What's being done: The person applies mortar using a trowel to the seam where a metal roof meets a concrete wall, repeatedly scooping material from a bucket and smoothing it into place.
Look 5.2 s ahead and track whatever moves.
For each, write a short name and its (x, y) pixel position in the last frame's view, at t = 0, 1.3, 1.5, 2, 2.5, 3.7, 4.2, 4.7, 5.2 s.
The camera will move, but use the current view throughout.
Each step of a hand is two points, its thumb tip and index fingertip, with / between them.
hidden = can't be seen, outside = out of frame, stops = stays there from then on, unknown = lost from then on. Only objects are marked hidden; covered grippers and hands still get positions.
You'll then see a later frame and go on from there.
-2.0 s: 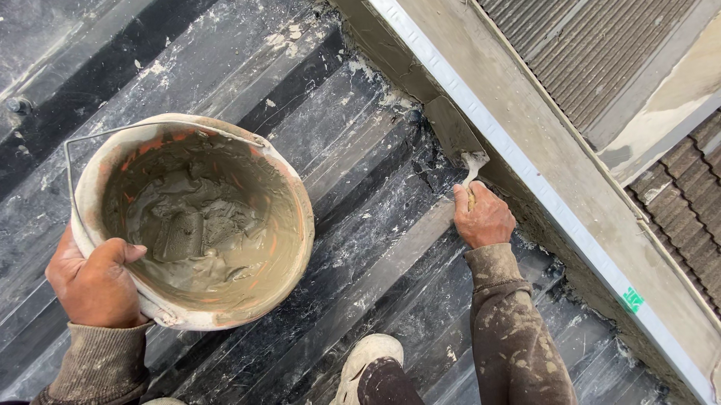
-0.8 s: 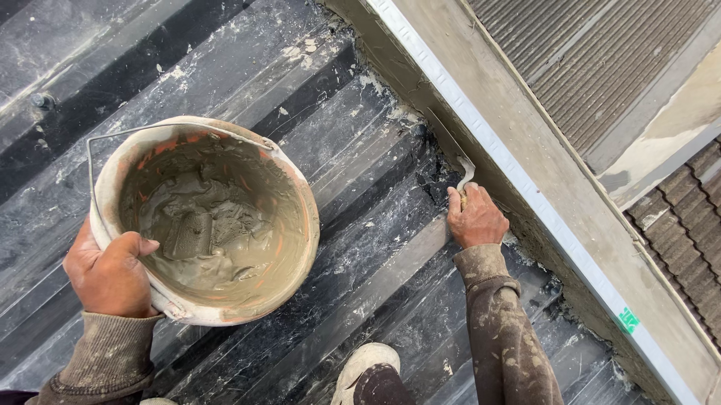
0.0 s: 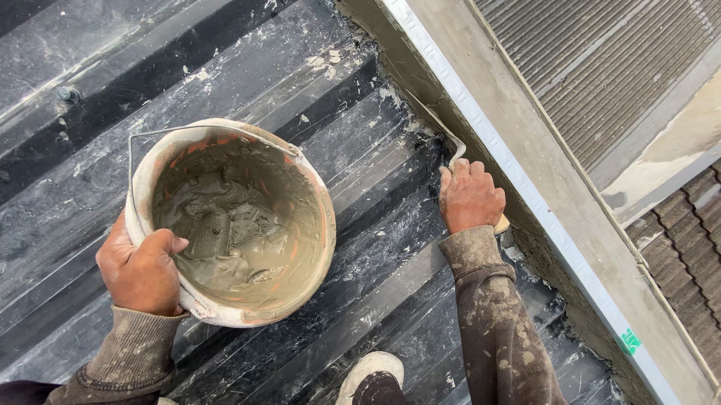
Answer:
mortar-stained plastic bucket with wire handle: (231, 223) (235, 217) (235, 220) (233, 216) (232, 219) (229, 225) (261, 232) (270, 232) (243, 234)
metal trowel with wooden handle: (452, 142) (460, 123) (446, 109) (469, 131) (493, 165) (466, 152) (374, 264) (326, 282) (420, 260)
left hand: (176, 238)/(161, 186) (178, 236)/(166, 186) (180, 238)/(166, 186) (178, 234)/(168, 184) (176, 238)/(165, 186) (174, 244)/(158, 195) (216, 254)/(196, 195) (239, 262)/(221, 197) (198, 260)/(182, 203)
right hand: (443, 172)/(460, 173) (450, 155)/(471, 160) (437, 139)/(459, 146) (463, 163)/(485, 166) (485, 197)/(502, 201) (454, 187)/(472, 192) (391, 304)/(403, 293) (347, 297)/(349, 284) (430, 286)/(440, 277)

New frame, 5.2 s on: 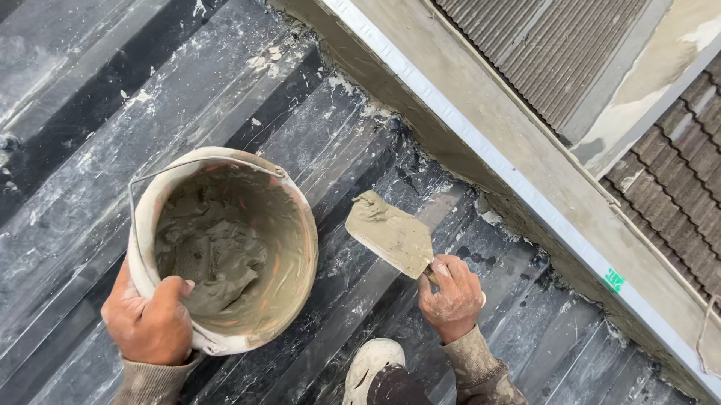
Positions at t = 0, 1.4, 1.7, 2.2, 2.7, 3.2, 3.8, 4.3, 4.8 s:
metal trowel with wooden handle: (408, 249) (434, 113) (445, 148) (414, 118) (404, 103) (399, 117) (409, 126) (422, 145) (437, 163)
left hand: (181, 282)/(155, 228) (166, 280)/(148, 234) (163, 281)/(145, 233) (162, 281)/(143, 235) (164, 280)/(147, 234) (165, 282)/(148, 235) (166, 283)/(148, 235) (163, 282)/(144, 240) (162, 282)/(141, 235)
right hand: (421, 273)/(428, 262) (428, 149)/(443, 150) (440, 175)/(454, 176) (410, 153)/(424, 152) (401, 138)/(416, 141) (396, 148)/(410, 147) (403, 158)/(416, 159) (413, 170)/(429, 169) (431, 189)/(445, 187)

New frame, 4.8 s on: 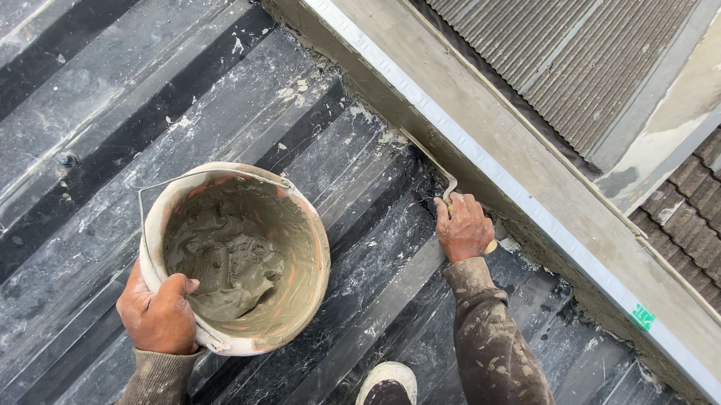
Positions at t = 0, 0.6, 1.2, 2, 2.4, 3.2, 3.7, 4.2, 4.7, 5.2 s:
mortar-stained plastic bucket with wire handle: (234, 258) (233, 258) (240, 250) (297, 247) (325, 269) (256, 278) (210, 265) (213, 254) (259, 257) (253, 256)
metal trowel with wooden handle: (444, 173) (479, 205) (542, 226) (513, 338) (529, 329) (312, 287) (257, 261) (253, 259) (429, 248) (436, 146)
left hand: (184, 281)/(168, 239) (185, 284)/(166, 241) (200, 276)/(179, 238) (270, 272)/(243, 218) (279, 283)/(284, 234) (221, 313)/(212, 254) (174, 310)/(171, 244) (166, 301)/(157, 231) (207, 275)/(204, 227) (202, 277)/(199, 222)
right hand: (438, 198)/(452, 197) (471, 230)/(487, 230) (517, 266)/(519, 263) (509, 372)/(521, 352) (502, 353)/(519, 356) (345, 293)/(344, 267) (276, 274)/(285, 266) (274, 281)/(285, 265) (426, 283)/(436, 275) (438, 173)/(458, 184)

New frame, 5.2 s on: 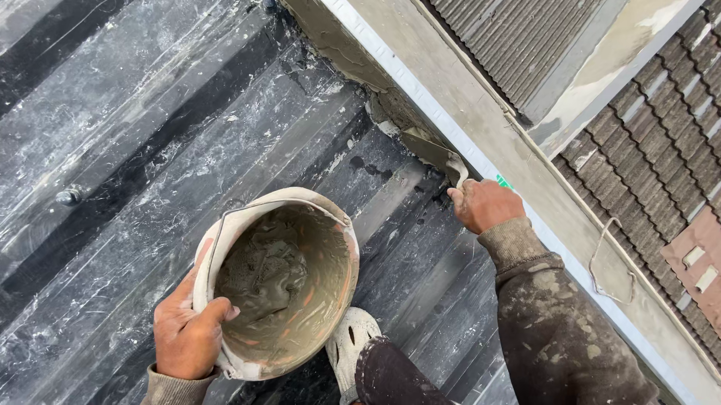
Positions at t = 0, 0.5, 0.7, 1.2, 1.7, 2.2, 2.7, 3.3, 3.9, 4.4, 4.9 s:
mortar-stained plastic bucket with wire handle: (276, 281) (262, 276) (263, 280) (256, 290) (256, 288) (247, 292) (245, 294) (252, 301) stops
metal trowel with wooden handle: (447, 162) (467, 149) (502, 184) (429, 167) (415, 126) (430, 183) (426, 168) (400, 150) (427, 128) (378, 124) (385, 139)
left hand: (227, 309)/(214, 248) (214, 307)/(198, 248) (213, 308)/(197, 247) (198, 317)/(187, 258) (202, 319)/(189, 257) (194, 325)/(181, 263) (190, 326)/(178, 265) (194, 326)/(184, 266) stops
right hand: (450, 190)/(467, 199) (478, 178)/(504, 189) (495, 219)/(512, 218) (430, 199)/(447, 195) (418, 160)/(436, 157) (436, 217)/(450, 209) (425, 200)/(440, 194) (399, 182)/(413, 177) (408, 168)/(423, 170) (373, 161)/(389, 160) (381, 170)/(397, 169)

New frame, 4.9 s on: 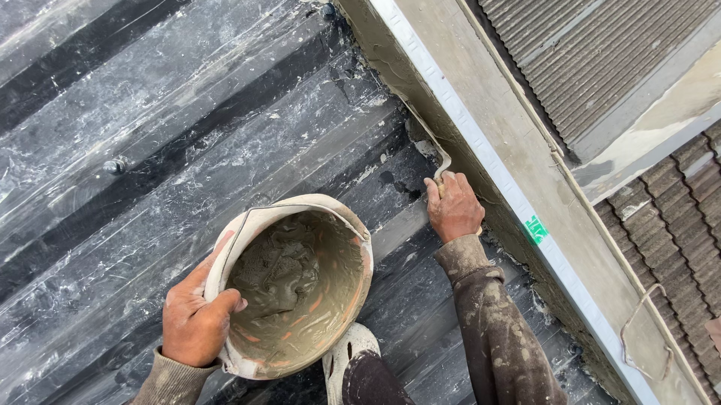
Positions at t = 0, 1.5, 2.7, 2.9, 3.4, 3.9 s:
mortar-stained plastic bucket with wire handle: (290, 286) (293, 287) (290, 272) (290, 268) (286, 265) (284, 267)
metal trowel with wooden handle: (437, 151) (467, 188) (412, 317) (438, 315) (432, 327) (411, 280)
left hand: (234, 301)/(231, 243) (243, 302)/(238, 240) (231, 309)/(227, 260) (232, 308)/(226, 261) (234, 309)/(223, 263) (250, 321)/(216, 260)
right hand: (428, 181)/(443, 182) (459, 216)/(475, 215) (440, 340)/(453, 348) (437, 333)/(442, 323) (448, 338)/(447, 326) (432, 292)/(433, 282)

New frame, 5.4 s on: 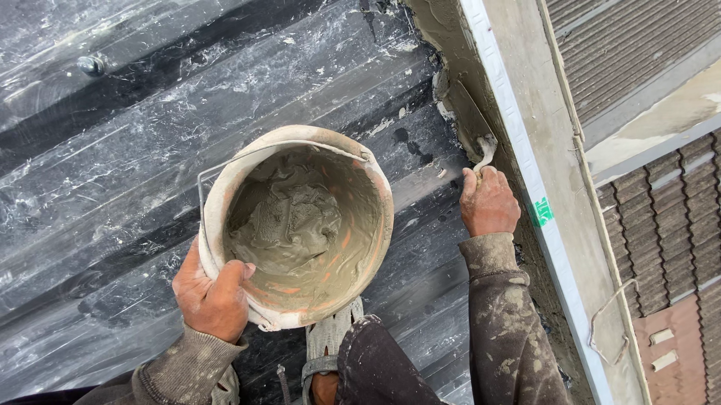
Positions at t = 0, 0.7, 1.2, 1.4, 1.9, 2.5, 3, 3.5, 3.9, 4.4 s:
mortar-stained plastic bucket with wire handle: (296, 226) (298, 223) (298, 225) (297, 227) (309, 230) (352, 250) (368, 253) (348, 230) (337, 206) (325, 180)
metal trowel with wooden handle: (480, 135) (488, 139) (507, 166) (478, 157) (521, 170) (398, 240) (387, 232) (473, 280) (533, 255) (558, 222)
left hand: (240, 266)/(228, 219) (242, 265)/(227, 218) (242, 263)/(229, 218) (240, 265)/(229, 220) (250, 260)/(241, 213) (308, 275)/(305, 205) (329, 271)/(335, 203) (306, 258)/(289, 192) (290, 231)/(278, 174) (281, 217)/(270, 156)
right hand: (467, 170)/(480, 177) (471, 172)/(483, 183) (491, 192)/(505, 199) (466, 185)/(482, 190) (490, 198)/(506, 206) (428, 264)/(426, 245) (391, 262)/(401, 250) (477, 308)/(491, 299) (524, 283)/(536, 285) (554, 248)/(563, 257)

